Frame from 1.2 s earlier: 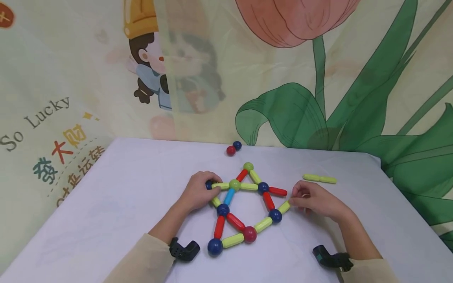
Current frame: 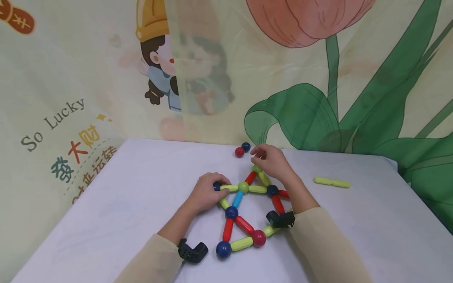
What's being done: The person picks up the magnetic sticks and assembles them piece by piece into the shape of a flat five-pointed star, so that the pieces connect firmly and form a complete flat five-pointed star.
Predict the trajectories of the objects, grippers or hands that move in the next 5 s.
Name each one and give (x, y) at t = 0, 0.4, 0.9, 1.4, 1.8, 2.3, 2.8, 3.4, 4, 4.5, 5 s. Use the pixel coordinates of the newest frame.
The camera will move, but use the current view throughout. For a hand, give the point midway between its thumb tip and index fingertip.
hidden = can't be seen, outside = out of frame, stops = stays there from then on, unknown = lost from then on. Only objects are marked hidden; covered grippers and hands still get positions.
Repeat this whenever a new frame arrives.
red magnetic ball: (239, 153) (239, 153) (240, 152) (239, 154) (238, 157) (247, 152) (257, 154) (271, 161) (291, 174) (302, 187) (305, 196)
right hand: (251, 157) (244, 152) (240, 154) (238, 156) (237, 157) (246, 152) (257, 154) (271, 162) (290, 174) (301, 185) (302, 196)

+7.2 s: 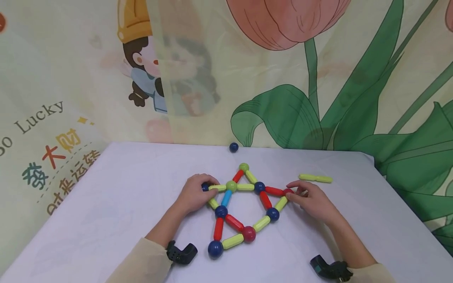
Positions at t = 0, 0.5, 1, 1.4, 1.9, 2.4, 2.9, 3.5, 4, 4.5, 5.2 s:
red magnetic ball: (288, 193) (279, 181) (270, 173) (270, 173) (261, 169) (252, 166) (245, 166) stops
lime green magnetic stick: (307, 177) (307, 177) (307, 177) (307, 177) (307, 177) (307, 177) (306, 178) (305, 179) (302, 175) (293, 178) (279, 185)
right hand: (285, 193) (277, 187) (271, 192) (271, 195) (268, 191) (267, 186) (283, 177) (306, 180) (302, 177) (293, 179) (278, 188)

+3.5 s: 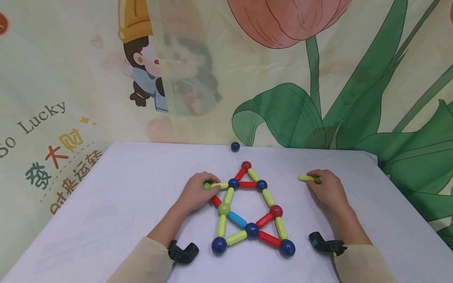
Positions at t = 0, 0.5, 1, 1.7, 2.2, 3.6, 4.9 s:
lime green magnetic stick: (306, 178) (304, 174) (295, 177) (281, 185) (276, 187) stops
lime green magnetic stick: (324, 179) (324, 179) (324, 179) (324, 179) (324, 179) hidden (313, 182)
right hand: (308, 179) (303, 176) (295, 178) (280, 188) (275, 191) (293, 179) (317, 185)

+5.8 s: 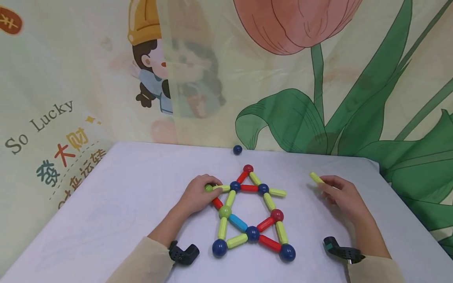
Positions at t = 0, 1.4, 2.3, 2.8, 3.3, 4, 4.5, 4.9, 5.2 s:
lime green magnetic stick: (318, 180) (290, 206) (286, 206) stops
right hand: (318, 181) (290, 205) (288, 201) (288, 194) (281, 163) (255, 145) (242, 146) (236, 150) (237, 154)

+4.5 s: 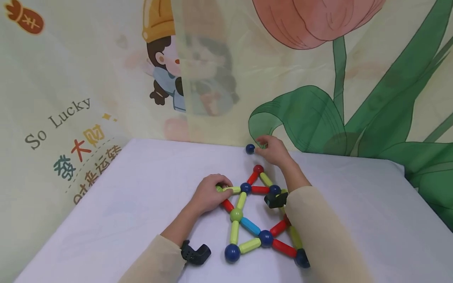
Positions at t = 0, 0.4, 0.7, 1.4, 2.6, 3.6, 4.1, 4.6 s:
dark blue magnetic ball: (250, 149) (249, 149) (249, 153) (253, 145) (269, 150) (302, 179) (310, 191) (309, 199)
right hand: (255, 145) (249, 150) (249, 153) (255, 145) (269, 150) (302, 178) (310, 191) (309, 199)

